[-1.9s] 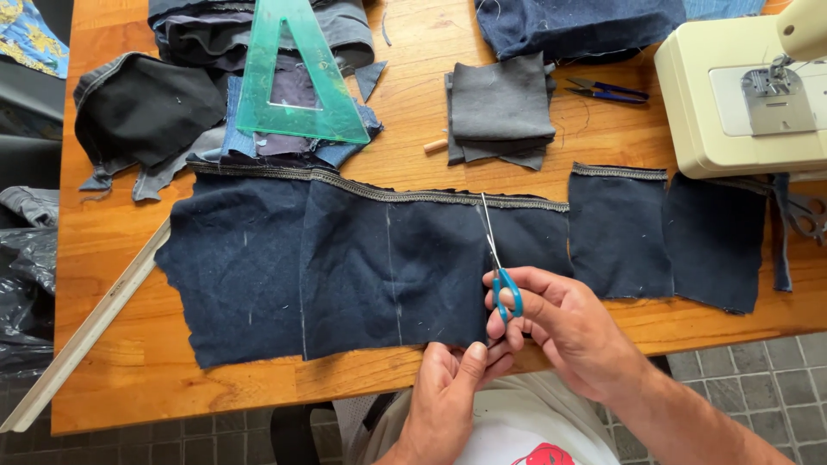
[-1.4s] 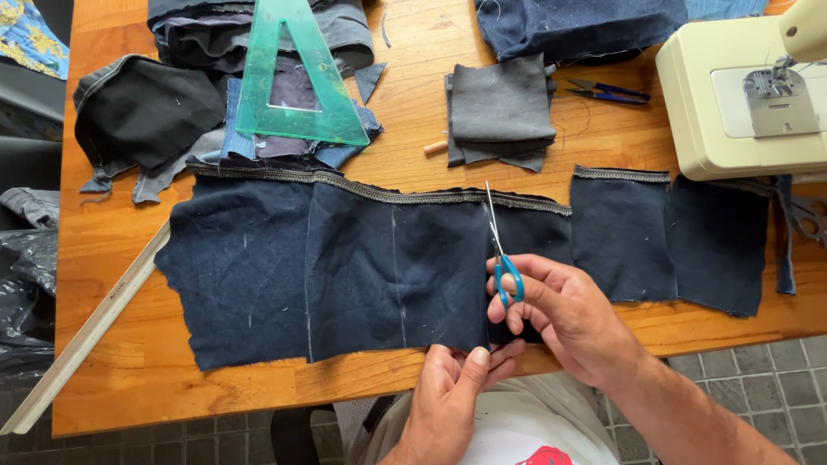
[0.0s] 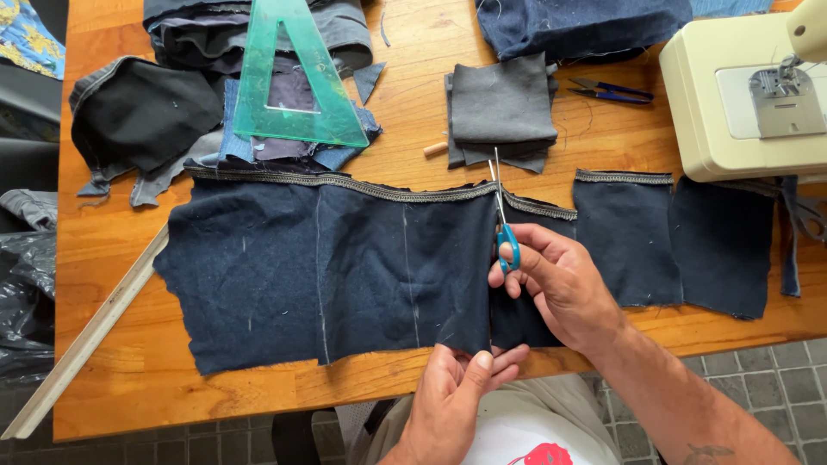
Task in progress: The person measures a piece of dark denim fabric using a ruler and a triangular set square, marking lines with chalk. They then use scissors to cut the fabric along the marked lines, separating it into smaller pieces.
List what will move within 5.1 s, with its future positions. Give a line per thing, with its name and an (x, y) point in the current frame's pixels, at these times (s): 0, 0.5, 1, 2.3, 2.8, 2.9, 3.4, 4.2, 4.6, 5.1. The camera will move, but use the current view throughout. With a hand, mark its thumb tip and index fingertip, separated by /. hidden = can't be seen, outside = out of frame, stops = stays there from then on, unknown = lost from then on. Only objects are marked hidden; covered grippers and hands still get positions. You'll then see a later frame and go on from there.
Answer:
blue-handled scissors: (504, 226) (501, 220) (501, 214) (574, 243) (528, 413) (527, 412) (507, 391) (511, 391) (499, 370) (497, 369)
large dark denim piece: (336, 273) (332, 272) (332, 273) (364, 278) (368, 276) (367, 276) (370, 277) (372, 274) (368, 278) (366, 278)
left hand: (484, 353)/(482, 360) (483, 353)/(484, 360) (486, 352)/(481, 369) (432, 324)/(427, 361) (459, 322)/(487, 337) (461, 323)/(490, 330) (469, 328)/(487, 341) (476, 327)/(499, 329) (471, 338)/(496, 347) (468, 338)/(493, 351)
right hand: (507, 250)/(493, 237) (504, 244)/(491, 233) (498, 240)/(492, 227) (566, 289)/(559, 242) (535, 451)/(513, 440) (539, 449)/(517, 446) (522, 430)/(489, 402) (526, 432)/(498, 406) (510, 408)/(483, 394) (508, 405)/(487, 400)

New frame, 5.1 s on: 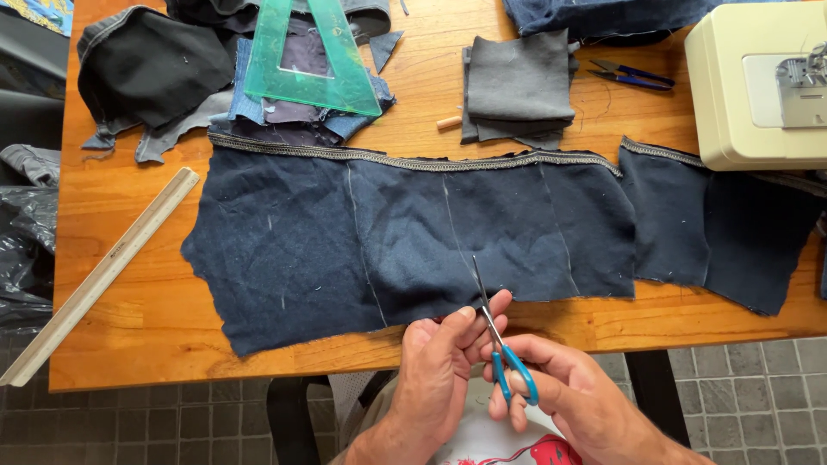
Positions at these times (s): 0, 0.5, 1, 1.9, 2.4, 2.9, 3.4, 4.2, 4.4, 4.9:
blue-handled scissors: (498, 344) (505, 353) (502, 345) (502, 338) (501, 324) (499, 306) (493, 283) (487, 243) (485, 239) (485, 228)
large dark denim piece: (372, 245) (374, 246) (373, 246) (373, 249) (374, 250) (373, 251) (371, 250) (359, 253) stops
left hand: (471, 311)/(496, 326) (475, 311)/(486, 340) (473, 313)/(485, 335) (477, 318)/(496, 354) (480, 321)/(517, 335) (482, 322)/(510, 340) (485, 326)/(510, 340) (488, 330)/(510, 308) (490, 333)/(513, 304) (496, 333)/(510, 299)
right hand: (507, 379)/(485, 375) (513, 387)/(490, 381) (511, 383)/(484, 367) (511, 370)/(481, 364) (514, 356)/(488, 351) (511, 338)/(481, 323) (504, 310)/(480, 296) (493, 262)/(473, 262) (493, 266)/(474, 255) (490, 254)/(480, 247)

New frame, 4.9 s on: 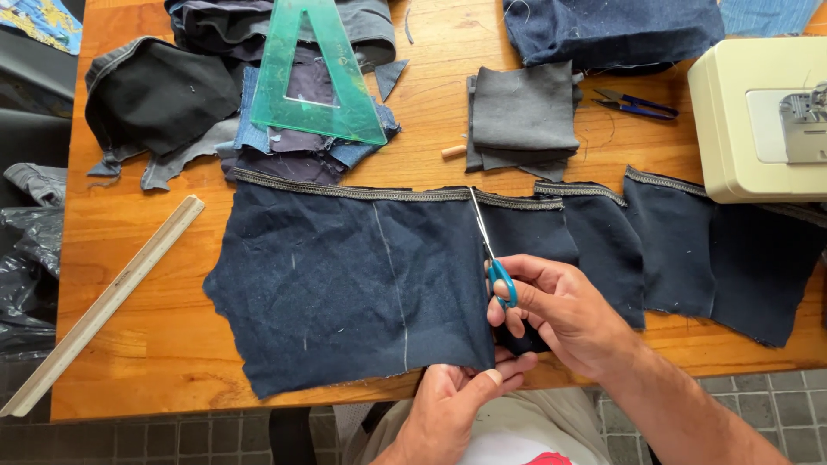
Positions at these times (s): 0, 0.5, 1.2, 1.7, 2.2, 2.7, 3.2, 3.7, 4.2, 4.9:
blue-handled scissors: (492, 261) (493, 245) (496, 218) (488, 208) (520, 189) (515, 281) (496, 457) (468, 460) (458, 447) (469, 442)
large dark denim piece: (362, 287) (364, 285) (364, 285) (365, 285) (366, 290) (376, 288) (374, 290) (375, 300) (375, 309) (385, 314)
left hand: (504, 368)/(517, 331) (506, 372)/(516, 344) (509, 374)/(519, 367) (503, 364)/(500, 392) (493, 361)/(508, 347) (404, 370)/(416, 393) (409, 361)/(417, 378) (416, 369)/(412, 393) (421, 375)/(424, 411) (438, 389)/(464, 404)
right hand: (498, 288)/(487, 279) (500, 273)/(488, 260) (500, 234)/(495, 240) (487, 230)/(482, 224) (518, 213)/(508, 197) (515, 325)/(503, 277) outside outside outside/(441, 452) outside/(452, 451)

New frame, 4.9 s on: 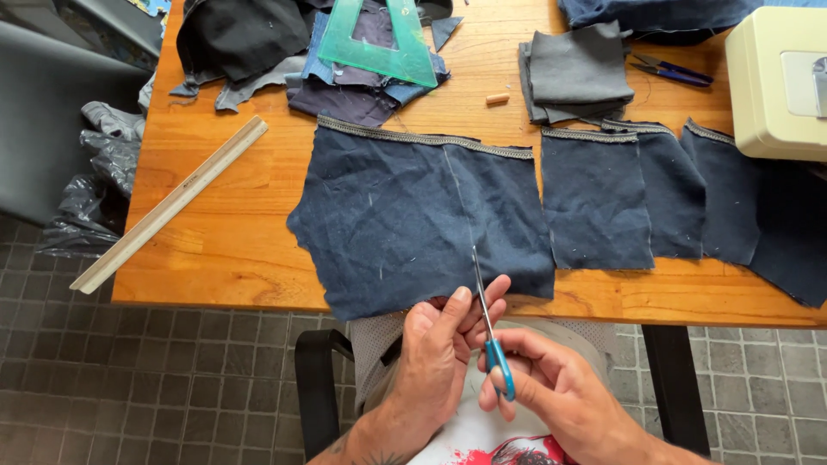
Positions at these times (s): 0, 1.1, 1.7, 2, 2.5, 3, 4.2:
blue-handled scissors: (491, 338) (503, 295) (507, 275) (503, 263) (498, 248) (489, 232) (478, 211)
large dark denim piece: (424, 220) (428, 230) (426, 233) (421, 233) (417, 236) (408, 237) (394, 248)
left hand: (467, 291)/(488, 309) (486, 295)/(519, 295) (488, 306)/(515, 306) (487, 306)/(514, 308) (486, 309)/(512, 303) (488, 316)/(509, 294) (483, 335)/(494, 339)
right hand: (498, 375)/(474, 351) (513, 324)/(487, 314) (519, 301)/(492, 286) (518, 287)/(492, 277) (504, 271)/(485, 261) (498, 252)/(478, 247) (486, 231)/(467, 226)

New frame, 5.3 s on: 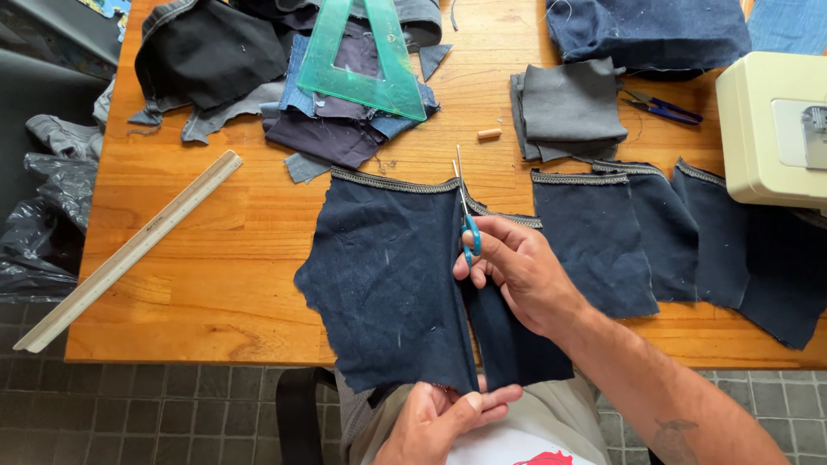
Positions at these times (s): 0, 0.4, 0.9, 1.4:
blue-handled scissors: (467, 217) (466, 204) (484, 173) (647, 191)
large dark denim piece: (385, 282) (384, 277) (392, 276) (389, 97)
left hand: (480, 394)/(488, 388) (480, 383)/(487, 389) (462, 363)/(476, 356) (467, 136)/(484, 105)
right hand: (470, 238)/(460, 232) (464, 224)/(458, 223) (483, 195)/(470, 183) (633, 230)/(636, 195)

